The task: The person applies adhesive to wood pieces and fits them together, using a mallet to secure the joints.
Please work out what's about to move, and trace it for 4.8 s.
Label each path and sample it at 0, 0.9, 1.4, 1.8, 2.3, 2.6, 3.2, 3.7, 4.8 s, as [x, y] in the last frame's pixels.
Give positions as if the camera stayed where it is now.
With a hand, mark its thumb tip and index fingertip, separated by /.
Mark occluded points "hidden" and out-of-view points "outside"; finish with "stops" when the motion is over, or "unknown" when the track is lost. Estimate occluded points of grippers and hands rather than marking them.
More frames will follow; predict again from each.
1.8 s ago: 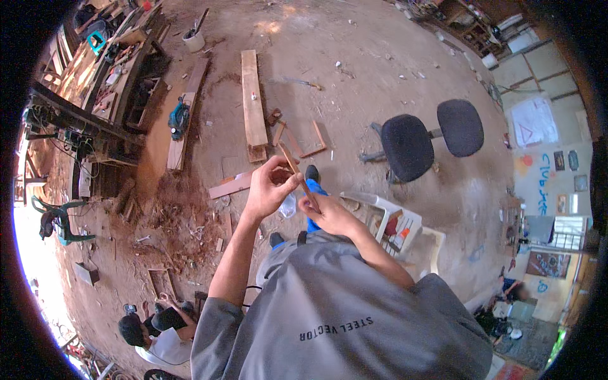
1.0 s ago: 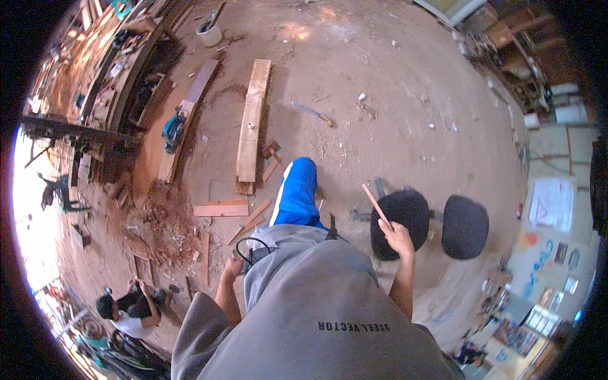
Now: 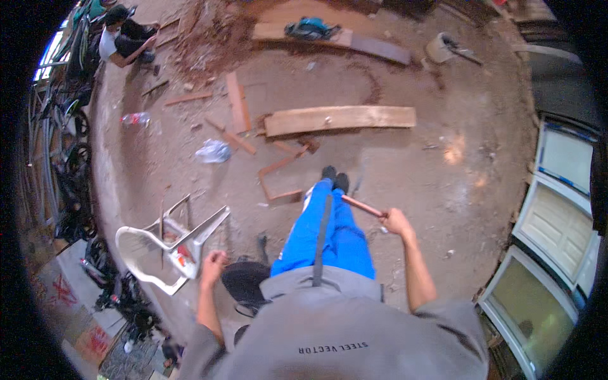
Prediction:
short reddish wooden slat: [365, 207] [288, 182] [273, 179] stops
L-shaped wooden frame piece: [263, 185] [264, 197] [267, 201] [272, 204] [272, 203] [274, 204] [270, 204] [264, 197] [267, 201]
left hand: [221, 256]/[223, 257] [261, 187]/[254, 183] [263, 191]/[259, 189] [268, 193]/[264, 193] [264, 188]/[261, 186] [265, 186]/[263, 184] [263, 189]/[261, 190] [261, 184]/[260, 183] [269, 184]/[264, 182]
right hand: [378, 222]/[378, 218] [300, 180]/[296, 178] [288, 176]/[280, 174] [288, 179]/[280, 176] [288, 178]/[280, 176] [291, 175]/[283, 171] stops

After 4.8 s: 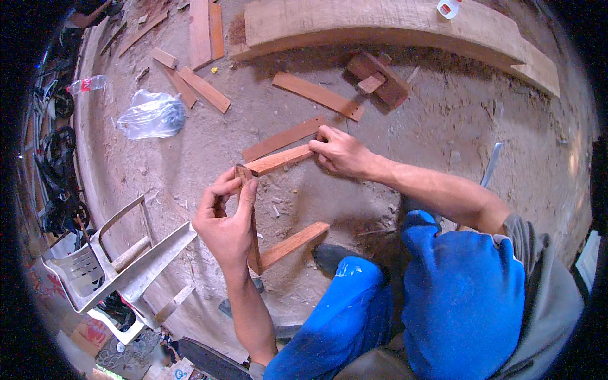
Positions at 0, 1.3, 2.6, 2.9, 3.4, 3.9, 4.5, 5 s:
short reddish wooden slat: [281, 159] [265, 165] hidden hidden [305, 144] [296, 151] [294, 151] [290, 153]
L-shaped wooden frame piece: [254, 233] [232, 235] [283, 174] [297, 256] [279, 239] [283, 234] [282, 232] [278, 231]
left hand: [250, 184]/[236, 177] [221, 193]/[206, 178] [286, 169]/[256, 168] [293, 160]/[263, 159] [287, 173]/[255, 168] [287, 176]/[257, 165] [284, 170]/[253, 154] [279, 172]/[248, 159]

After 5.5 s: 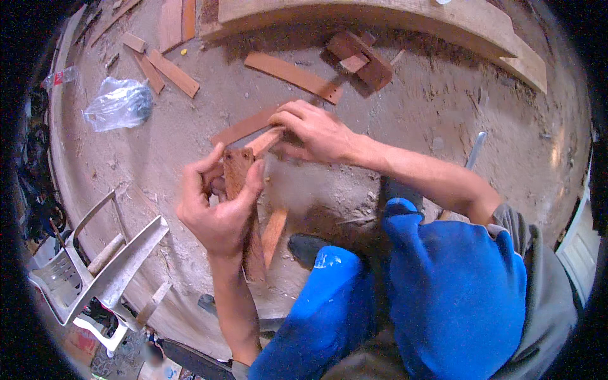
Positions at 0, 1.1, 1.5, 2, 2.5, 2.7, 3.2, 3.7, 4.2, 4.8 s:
short reddish wooden slat: [265, 142] [252, 153] [251, 158] [250, 158] [249, 160] [253, 157] [253, 158] [262, 143] [257, 147] [256, 147]
L-shaped wooden frame piece: [253, 228] [256, 223] [256, 227] [256, 227] [263, 246] [265, 248] [268, 244] [256, 187] [262, 186] [261, 182]
left hand: [257, 163]/[220, 148] [270, 174]/[231, 163] [268, 175]/[228, 162] [266, 174]/[227, 163] [257, 173]/[227, 163] [255, 170]/[229, 163] [259, 173]/[231, 169] [267, 172]/[236, 165] [274, 170]/[241, 168] [272, 168]/[238, 164]
right hand: [286, 145]/[275, 122] [269, 170]/[236, 147] [271, 175]/[237, 153] [269, 175]/[236, 153] [265, 175]/[238, 152] [270, 171]/[244, 146] [283, 173]/[256, 147] [328, 120]/[340, 116] [330, 116]/[341, 109] [330, 126]/[332, 116]

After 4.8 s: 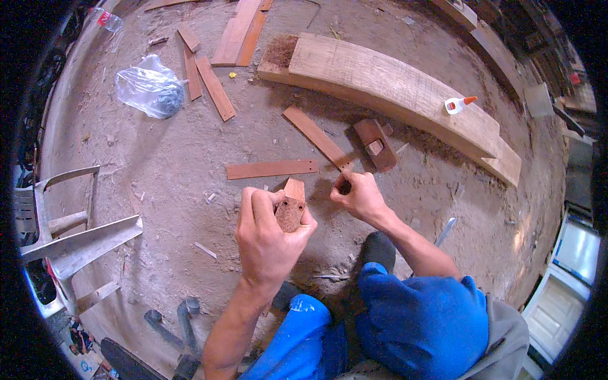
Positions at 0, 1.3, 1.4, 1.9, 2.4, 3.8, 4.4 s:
short reddish wooden slat: [295, 189] [285, 191] [285, 190] [287, 190] [288, 191] [287, 201] [296, 185]
L-shaped wooden frame piece: [289, 218] [269, 299] [271, 297] [279, 274] [284, 263] [273, 255] [276, 245]
thin metal nail: hidden hidden hidden hidden hidden [265, 203] [255, 231]
left hand: [298, 211]/[278, 197] [295, 207]/[274, 200] [298, 211]/[275, 197] [301, 212]/[287, 199] [287, 206]/[282, 199] [271, 211]/[261, 209] [279, 231]/[255, 227]
right hand: [336, 191]/[339, 183] [295, 222]/[280, 202] [297, 223]/[282, 203] [303, 225]/[288, 203] [309, 222]/[287, 202] [298, 211]/[278, 195] [302, 211]/[280, 193]

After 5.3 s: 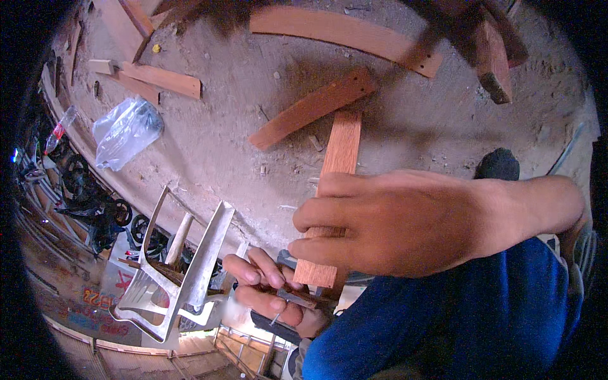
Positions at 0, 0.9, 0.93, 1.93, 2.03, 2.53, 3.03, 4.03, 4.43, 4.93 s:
short reddish wooden slat: [334, 185] [332, 188] [332, 189] [329, 192] [331, 187] [330, 192] [330, 193] [334, 207] stops
L-shaped wooden frame piece: [309, 300] [306, 298] [307, 299] [309, 304] [310, 301] [309, 303] [307, 303] [325, 302] [330, 309] [329, 310]
thin metal nail: [276, 315] [274, 300] [276, 297] [289, 288] [290, 283] [288, 286] [287, 283] [303, 269] hidden hidden
left hand: [297, 313]/[282, 300] [270, 337]/[266, 305] [269, 336]/[266, 305] [285, 333]/[273, 310] [287, 333]/[274, 309] [286, 333]/[273, 307] [285, 332]/[271, 305] [276, 289]/[278, 263] [299, 315]/[289, 264] [314, 319]/[280, 263]
right hand: [349, 258]/[308, 246] [338, 254]/[306, 243] [339, 253]/[307, 242] [336, 251]/[306, 244] [336, 250]/[307, 243] [339, 251]/[311, 244] [342, 247]/[309, 243] [350, 245]/[318, 241] [350, 245]/[311, 240] [362, 235]/[310, 238]

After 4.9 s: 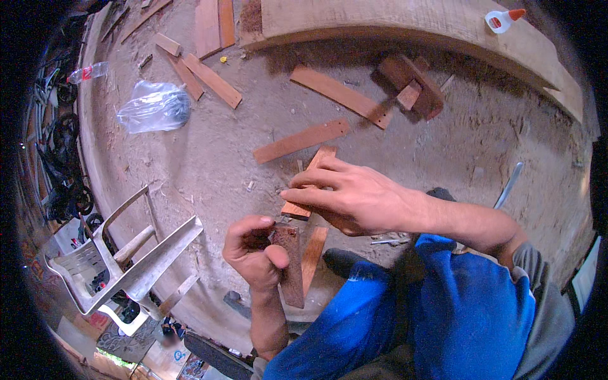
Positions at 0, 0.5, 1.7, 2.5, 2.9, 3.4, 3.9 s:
L-shaped wooden frame piece: [292, 268] [291, 266] [287, 258] [282, 268] [284, 262] [285, 252] [286, 247]
thin metal nail: hidden hidden [279, 232] [269, 239] [270, 235] [267, 233] [270, 221]
left hand: [280, 262]/[259, 221] [298, 242]/[267, 218] [284, 260]/[256, 239] [272, 269]/[243, 244] [273, 261]/[246, 240] [276, 245]/[250, 228] [266, 242]/[250, 225]
right hand: [326, 214]/[290, 198] [329, 213]/[293, 193] [324, 208]/[299, 184] [319, 218]/[288, 194] [320, 214]/[289, 190] [320, 211]/[289, 186] [323, 207]/[293, 182]

